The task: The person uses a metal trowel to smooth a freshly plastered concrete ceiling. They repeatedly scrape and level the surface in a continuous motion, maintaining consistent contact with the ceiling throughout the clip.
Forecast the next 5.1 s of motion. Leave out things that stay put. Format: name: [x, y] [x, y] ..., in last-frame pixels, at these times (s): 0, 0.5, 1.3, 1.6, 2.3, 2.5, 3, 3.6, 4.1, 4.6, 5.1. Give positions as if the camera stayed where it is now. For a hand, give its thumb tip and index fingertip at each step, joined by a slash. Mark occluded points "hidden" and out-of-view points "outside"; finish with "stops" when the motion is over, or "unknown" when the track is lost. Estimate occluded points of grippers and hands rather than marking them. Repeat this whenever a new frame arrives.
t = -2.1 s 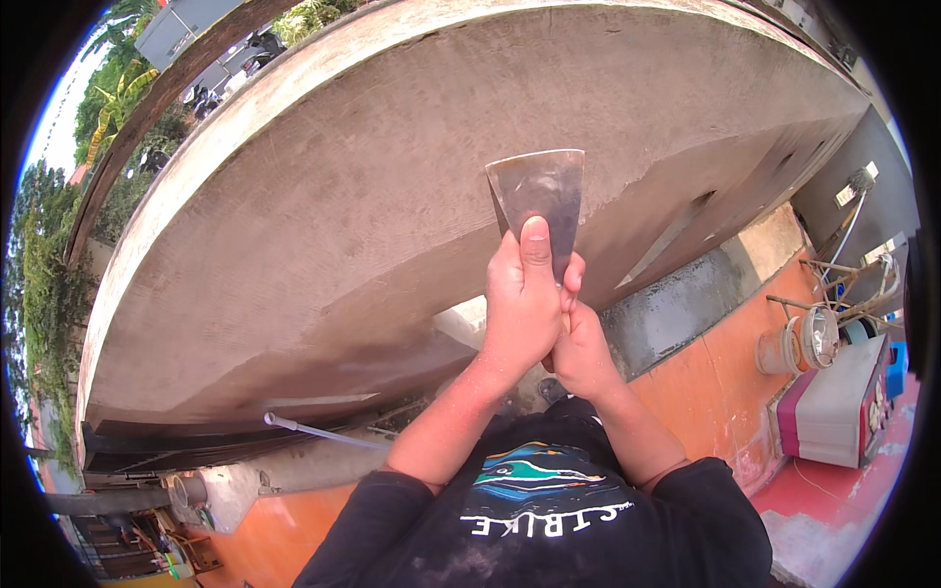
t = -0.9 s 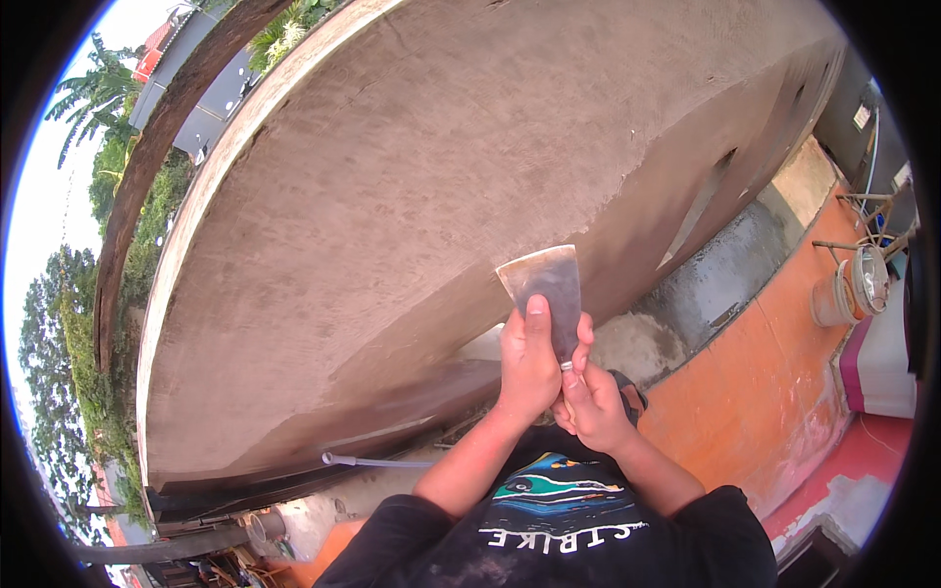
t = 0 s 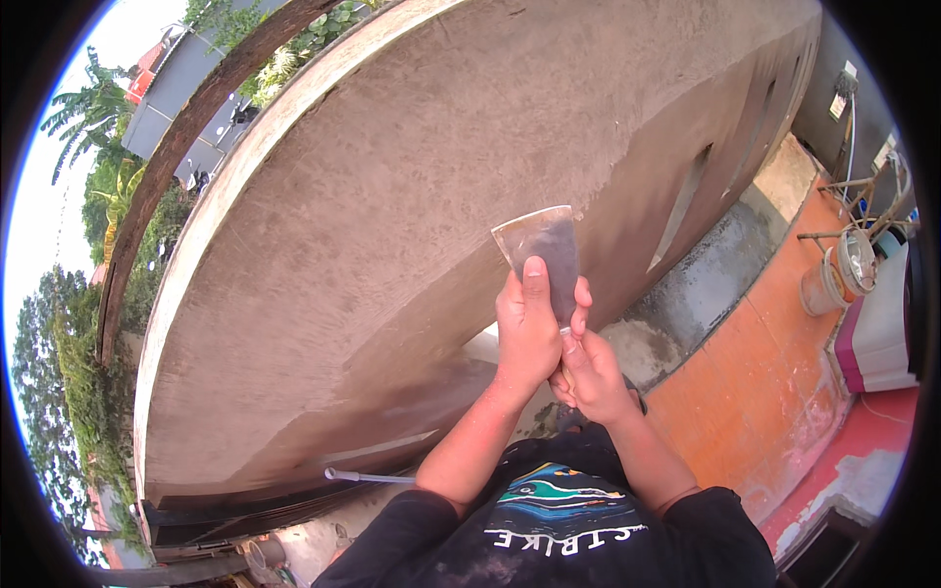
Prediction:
left hand: [533, 255]/[563, 275] [527, 261]/[562, 278] [544, 266]/[575, 290] [545, 261]/[577, 281] [534, 257]/[576, 287] [540, 255]/[580, 284] [536, 254]/[581, 285] [536, 266]/[578, 285] [538, 262]/[578, 280] stops
right hand: [565, 336]/[557, 356] [569, 340]/[560, 358] [567, 346]/[560, 365] [576, 342]/[566, 361] [573, 342]/[564, 360] [575, 341]/[565, 360] [582, 336]/[571, 355] [581, 343]/[575, 363] [583, 338]/[576, 360] [580, 332]/[569, 352] [580, 332]/[570, 355]

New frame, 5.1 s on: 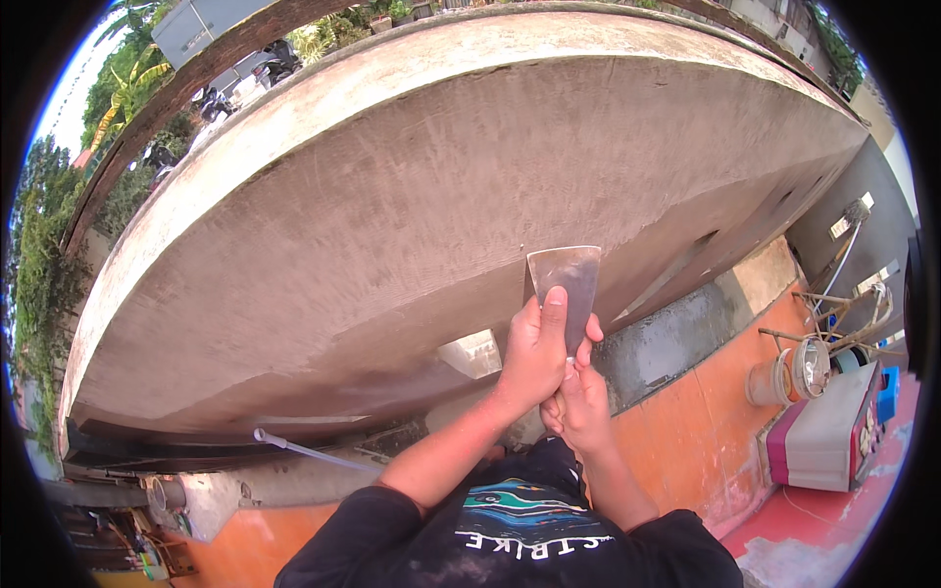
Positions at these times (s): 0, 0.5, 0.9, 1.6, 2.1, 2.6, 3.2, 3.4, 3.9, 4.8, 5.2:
left hand: [560, 284]/[587, 314] [559, 287]/[588, 317] [558, 292]/[586, 323] [560, 292]/[582, 326] [565, 293]/[596, 316] [561, 293]/[594, 301] [552, 299]/[588, 305] [553, 286]/[589, 295] stops
right hand: [566, 365]/[550, 382] [574, 368]/[555, 386] [568, 370]/[549, 387] [567, 369]/[542, 380] [572, 367]/[545, 380] [569, 371]/[547, 386] [560, 375]/[544, 393] [557, 367]/[541, 383] [551, 367]/[539, 385] [551, 376]/[537, 387] [545, 378]/[534, 392]

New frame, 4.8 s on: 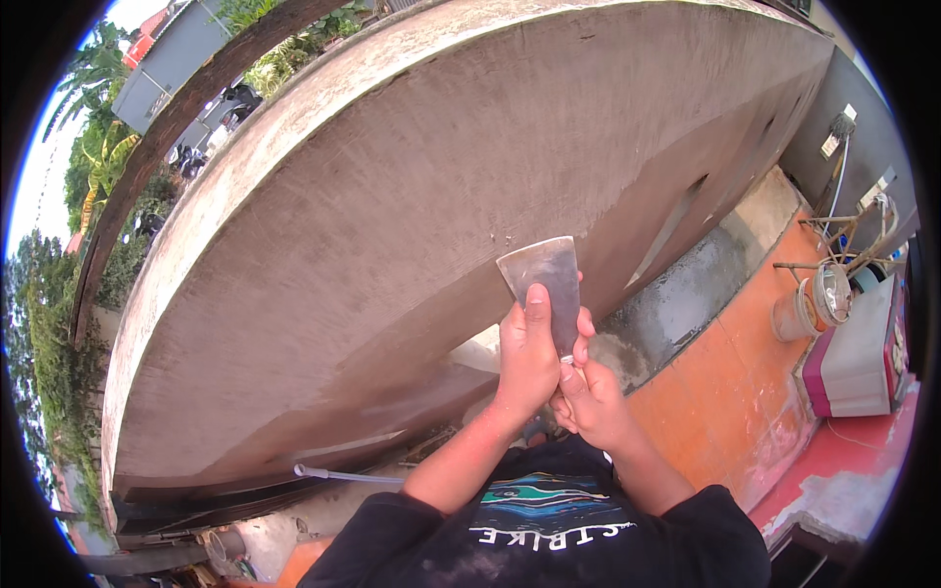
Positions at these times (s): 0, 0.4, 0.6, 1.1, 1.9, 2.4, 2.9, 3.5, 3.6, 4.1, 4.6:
left hand: [533, 274]/[577, 272] [535, 278]/[576, 275] [534, 279]/[575, 277] [533, 273]/[574, 272] [532, 285]/[569, 290] [530, 271]/[567, 277] [530, 290]/[565, 294] [532, 287]/[565, 294] [530, 289]/[565, 297] [537, 271]/[574, 277] [531, 276]/[571, 281]
right hand: [560, 361]/[549, 374] [556, 364]/[547, 380] [562, 365]/[553, 381] [559, 353]/[546, 375] [553, 358]/[538, 382] [549, 345]/[532, 371] [552, 363]/[540, 386] [547, 363]/[532, 387] [548, 364]/[532, 385] [557, 346]/[534, 363] [553, 350]/[537, 373]

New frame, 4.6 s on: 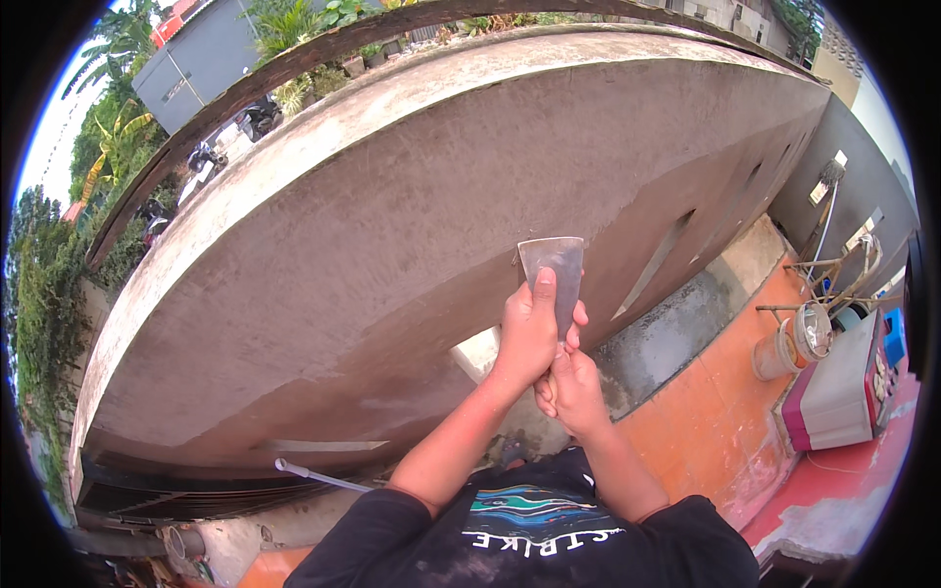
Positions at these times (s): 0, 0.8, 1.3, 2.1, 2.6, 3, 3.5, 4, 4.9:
metal putty knife: [556, 278] [554, 280] [555, 290] [553, 280] [554, 288] [557, 283] [555, 286] [555, 290] [591, 393]
left hand: [546, 267]/[576, 280] [546, 270]/[574, 278] [541, 277]/[573, 316] [544, 276]/[575, 310] [549, 280]/[576, 284] [552, 279]/[578, 280] unknown
right hand: [556, 341]/[541, 363] [555, 345]/[540, 368] [554, 352]/[543, 375] [559, 349]/[542, 371] [557, 351]/[545, 379] [558, 351]/[546, 379] [563, 353]/[548, 381] [557, 346]/[546, 376] [572, 435]/[567, 439]

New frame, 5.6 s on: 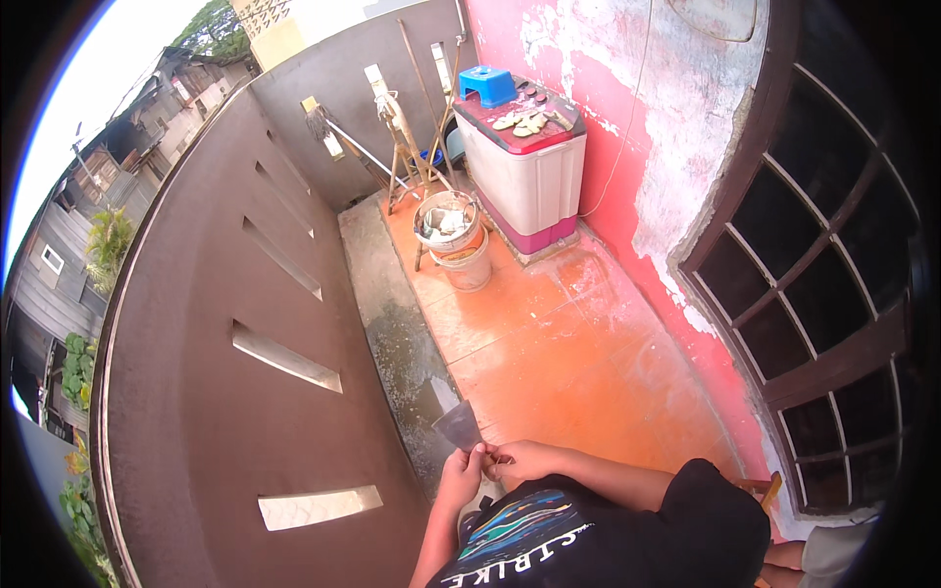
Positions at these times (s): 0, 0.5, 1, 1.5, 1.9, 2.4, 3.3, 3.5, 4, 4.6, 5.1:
metal putty knife: [462, 431] [471, 308] [487, 196] [481, 229] [492, 257] [492, 434] outside outside outside outside outside
folded sandpaper sheet: [560, 118] [560, 118] [560, 118] [558, 119] [528, 193] [517, 390] [209, 581] outside outside outside outside
left hand: [482, 447]/[494, 453] [480, 320]/[484, 332] [498, 205]/[494, 214] [501, 229]/[503, 238] [510, 252]/[517, 261] [510, 412]/[506, 416] outside outside outside outside outside
right hand: [492, 473]/[498, 475] [498, 339]/[502, 348] [542, 168]/[548, 171] [558, 128]/[561, 125] [525, 194]/[523, 192] [509, 382]/[500, 395] outside/[220, 582] outside outside outside outside

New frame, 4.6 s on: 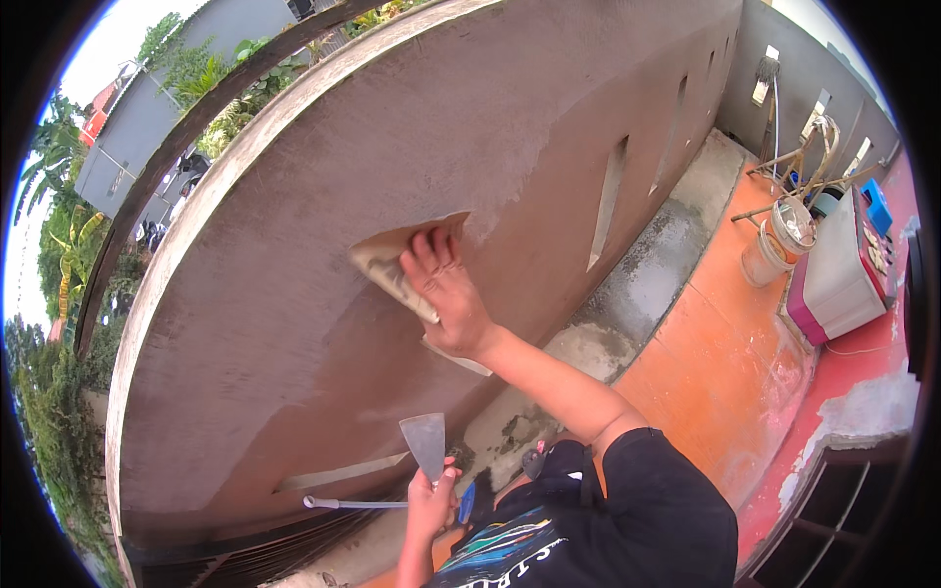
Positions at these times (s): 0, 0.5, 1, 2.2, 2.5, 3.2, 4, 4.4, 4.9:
metal putty knife: [428, 448] [442, 451] [441, 456] [491, 381] [531, 283] [496, 260] [484, 229] [490, 254] [490, 250]
folded sandpaper sheet: [409, 259] [452, 250] [584, 164] [420, 15] stops
left hand: [451, 471]/[450, 462] [464, 477]/[463, 466] [467, 478]/[465, 469] [510, 404]/[522, 394] [546, 307]/[561, 302] [488, 261]/[517, 268] [470, 231]/[508, 241] [476, 250]/[510, 266] [480, 250]/[516, 264]
right hand: [461, 249]/[467, 213] [457, 259]/[449, 223] [543, 172]/[539, 159] [590, 81]/[559, 48] [571, 366]/[551, 360] [536, 307]/[526, 328] [533, 284]/[513, 308] [525, 304]/[524, 324] [533, 304]/[531, 325]

